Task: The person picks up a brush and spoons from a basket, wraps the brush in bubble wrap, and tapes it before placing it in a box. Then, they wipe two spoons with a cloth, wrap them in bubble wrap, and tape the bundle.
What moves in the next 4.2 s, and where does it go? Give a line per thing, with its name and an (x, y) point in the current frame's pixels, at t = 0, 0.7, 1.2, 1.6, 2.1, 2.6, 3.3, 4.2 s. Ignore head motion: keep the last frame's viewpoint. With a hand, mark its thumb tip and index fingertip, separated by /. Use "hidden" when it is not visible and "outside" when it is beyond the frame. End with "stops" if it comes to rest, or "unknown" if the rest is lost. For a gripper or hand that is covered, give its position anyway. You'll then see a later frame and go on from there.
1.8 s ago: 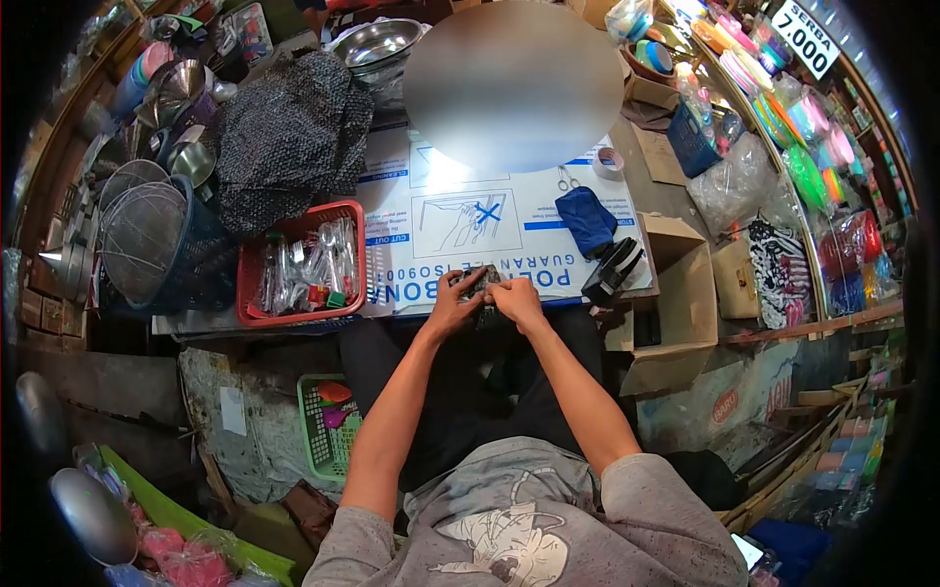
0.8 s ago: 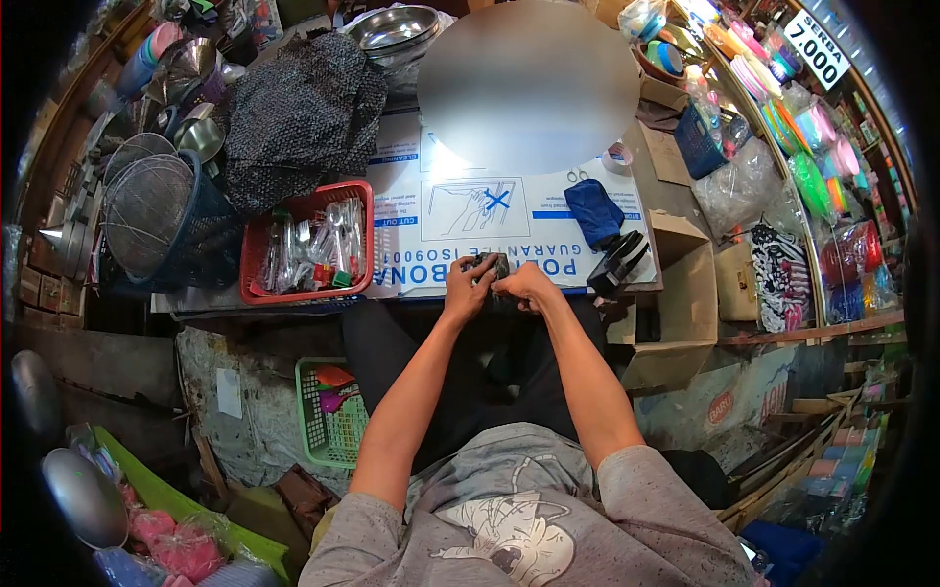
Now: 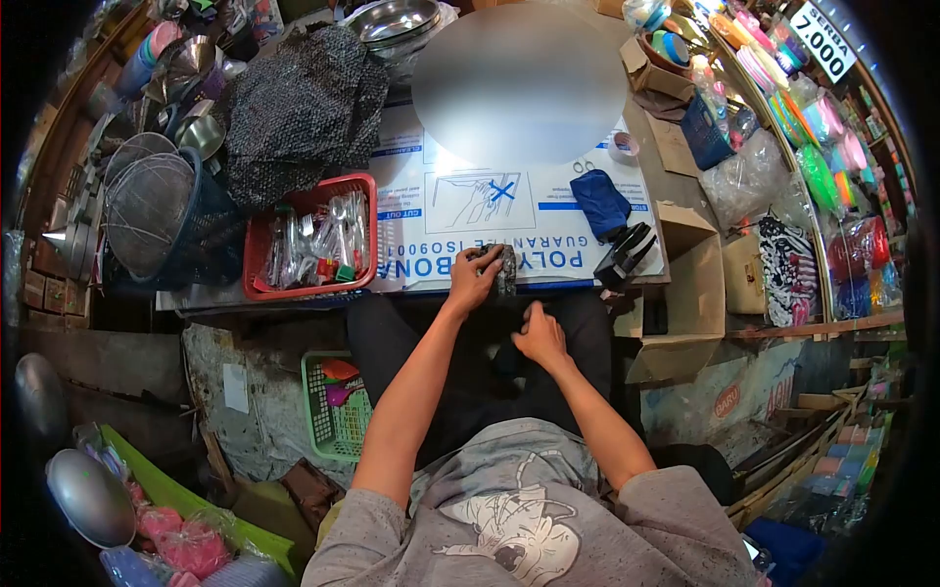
small black bubble-wrapped bundle: (504, 270) (500, 276) (564, 318) (639, 335) (707, 342) (716, 294) (678, 309) (681, 315)
left hand: (499, 263)/(498, 248) (468, 258)/(469, 242) (538, 279)/(537, 285) (614, 297)/(605, 307) (701, 321)/(694, 318) (686, 289)/(685, 286) (681, 289)/(675, 284) (681, 291)/(676, 285)
right hand: (513, 338)/(526, 316) (497, 301)/(515, 264) (581, 314)/(565, 306) (617, 352)/(633, 321) (676, 360)/(702, 341) (702, 301)/(715, 299) (673, 315)/(678, 316) (655, 309)/(658, 312)

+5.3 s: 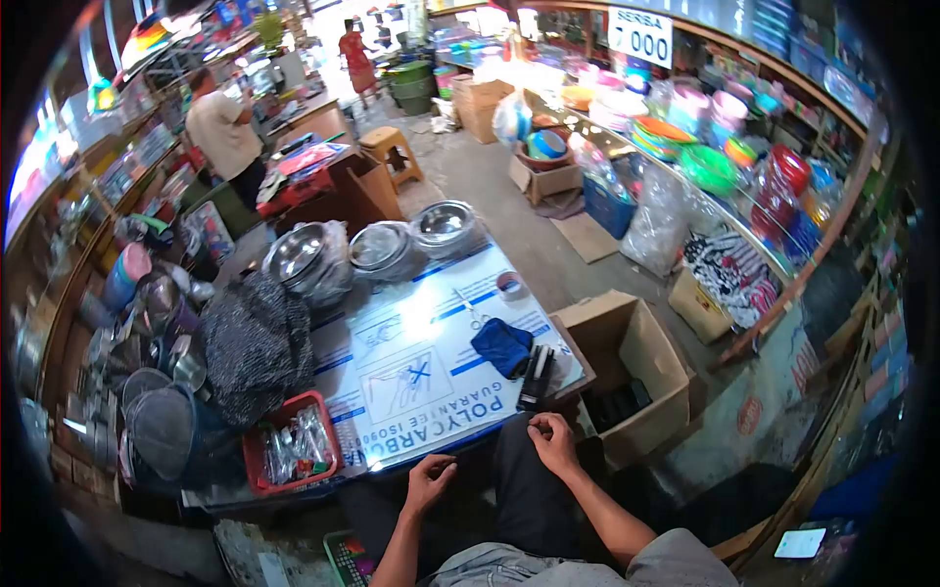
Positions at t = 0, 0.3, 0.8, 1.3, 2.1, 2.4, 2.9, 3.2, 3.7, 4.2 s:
black bubble wrap sheet: (257, 345) (257, 345) (257, 345) (257, 345) (247, 353) (245, 363) (341, 382) (402, 381) (409, 387) (411, 392)
left hand: (455, 466)/(453, 458) (418, 484)/(418, 477) (400, 483)/(401, 476) (317, 452)/(320, 446) (250, 386)/(257, 387) (240, 411)/(244, 407) (305, 434)/(302, 426) (355, 424)/(336, 405) (388, 438)/(376, 420) unknown
right hand: (530, 429)/(534, 422) (479, 456)/(480, 450) (430, 476)/(431, 471) (338, 436)/(340, 430) (265, 349)/(276, 351) (275, 363)/(282, 363) (401, 372)/(405, 367) (462, 394)/(471, 383) (440, 410)/(438, 385) (435, 414)/(437, 386)

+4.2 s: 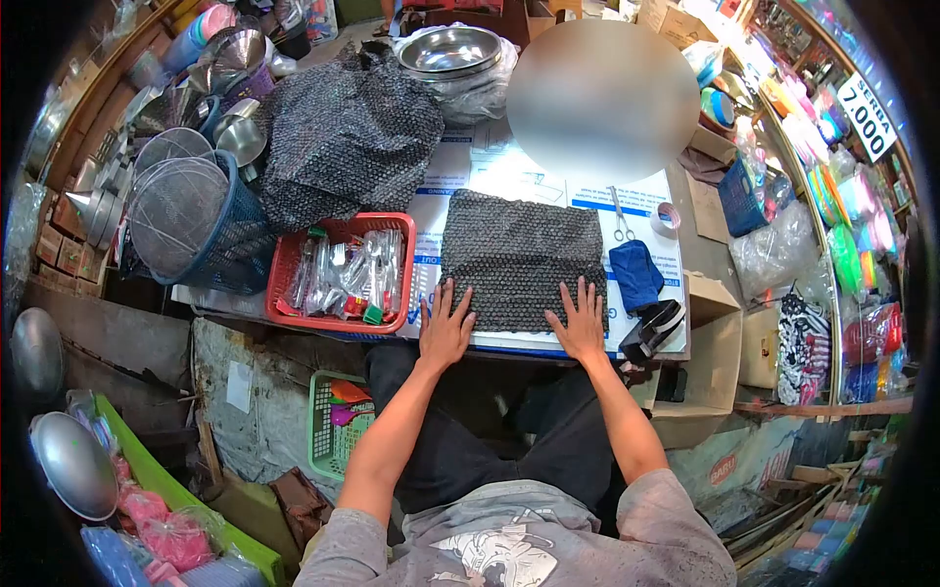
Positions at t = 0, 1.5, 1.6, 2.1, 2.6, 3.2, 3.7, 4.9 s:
pair of purple and orange plastic spoons: (341, 416) (341, 416) (341, 416) (340, 414) (343, 422) (299, 403) (372, 336) (533, 334)
right hand: (548, 314)/(564, 283) (326, 416)/(330, 408) (337, 417)/(341, 410) (349, 409)/(353, 404) (349, 414)/(353, 408) (303, 409)/(306, 405) (423, 380)/(423, 369) (676, 294)/(663, 288)

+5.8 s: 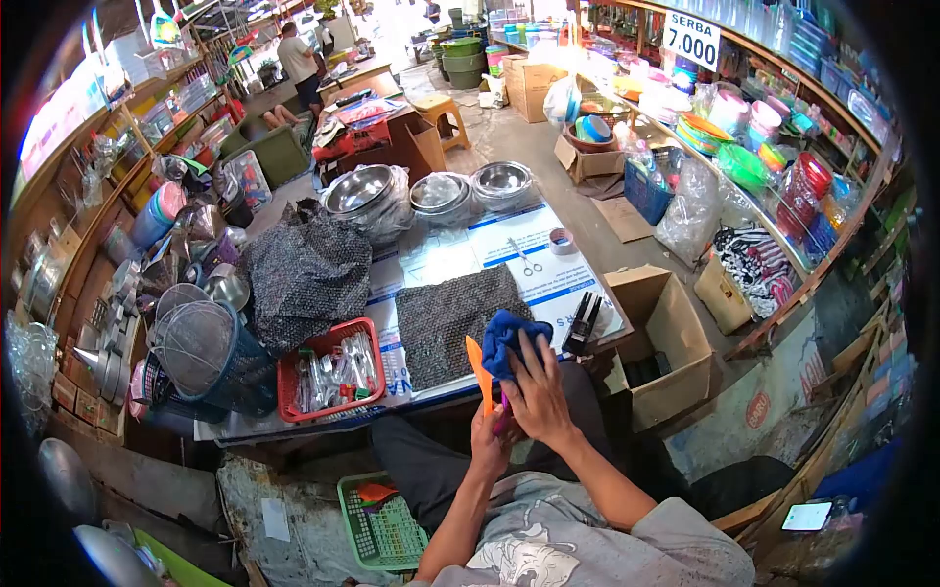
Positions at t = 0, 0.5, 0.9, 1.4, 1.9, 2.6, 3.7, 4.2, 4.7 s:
pair of purple and orange plastic spoons: (489, 373) (462, 362) (482, 361) (485, 355) (486, 377) (455, 368) (491, 349) (464, 369) (463, 378)
blue cloth: (513, 342) (477, 393) (495, 393) (489, 388) (490, 357) (513, 404) (466, 374) (485, 390) (515, 392)
left hand: (496, 405)/(504, 391) (468, 404)/(473, 389) (488, 402)/(493, 389) (483, 402)/(491, 390) (488, 403)/(499, 421) (460, 398)/(474, 406) (492, 413)/(487, 405) (492, 416)/(489, 402) (467, 405)/(479, 403)
right hand: (505, 384)/(514, 349) (491, 424)/(483, 395) (508, 418)/(505, 389) (498, 414)/(496, 376) (500, 385)/(491, 354) (516, 404)/(516, 395) (474, 403)/(476, 357) (481, 402)/(486, 374) (492, 391)/(495, 377)

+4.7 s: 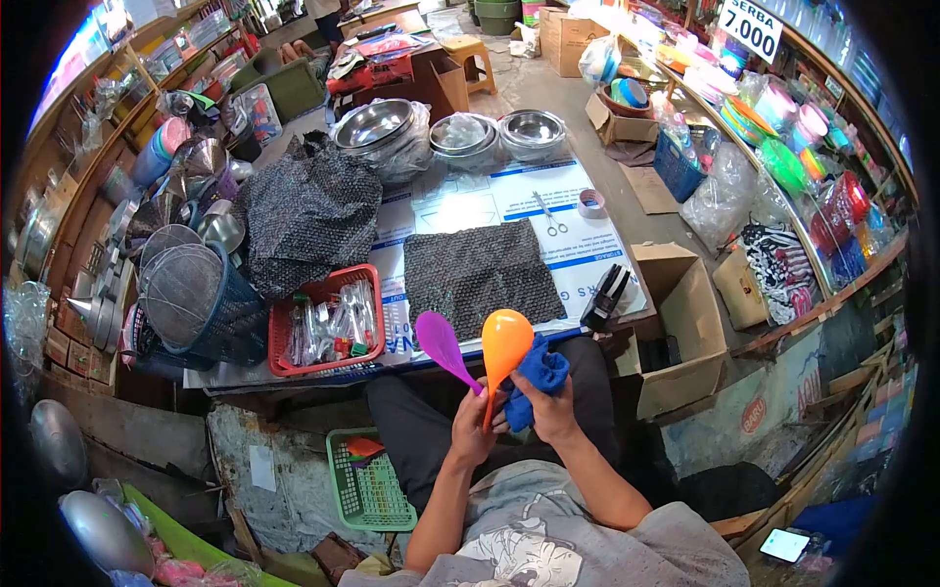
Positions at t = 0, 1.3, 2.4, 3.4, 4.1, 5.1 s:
pair of purple and orange plastic spoons: (477, 354) (457, 351) (490, 364) (469, 334) (474, 335) (464, 321)
blue cloth: (538, 380) (481, 399) (570, 311) (582, 247) stops
left hand: (479, 387)/(492, 384) (422, 387)/(457, 375) (477, 391)/(484, 405) (462, 362)/(483, 375) (464, 366)/(483, 374) (456, 340)/(448, 316)
right hand: (511, 377)/(516, 358) (486, 432)/(472, 396) (564, 283)/(553, 293) (499, 313)/(490, 305) (488, 343)/(488, 339) (492, 321)/(487, 315)

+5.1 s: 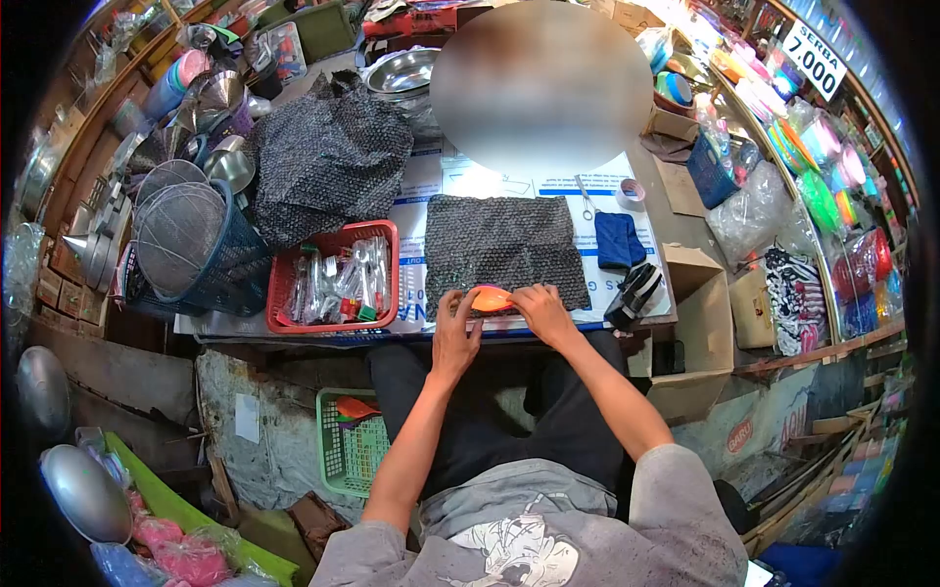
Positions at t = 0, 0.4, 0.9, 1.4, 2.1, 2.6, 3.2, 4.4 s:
black bubble wrap sheet: (504, 254) (504, 254) (504, 254) (507, 257) (505, 264) (497, 269) (500, 279) (499, 281)
left hand: (480, 322)/(475, 294) (473, 315)/(477, 303) (481, 319)/(489, 304) (491, 309)/(498, 295) (489, 291)/(492, 287) (477, 295)/(485, 282) (481, 321)/(487, 296) (481, 279)/(474, 296)
right hand: (519, 304)/(514, 297) (508, 309)/(501, 296) (514, 312)/(513, 302) (515, 308)/(512, 294) (513, 310)/(506, 290) (507, 315)/(499, 296) (498, 318)/(508, 308) (501, 310)/(496, 291)

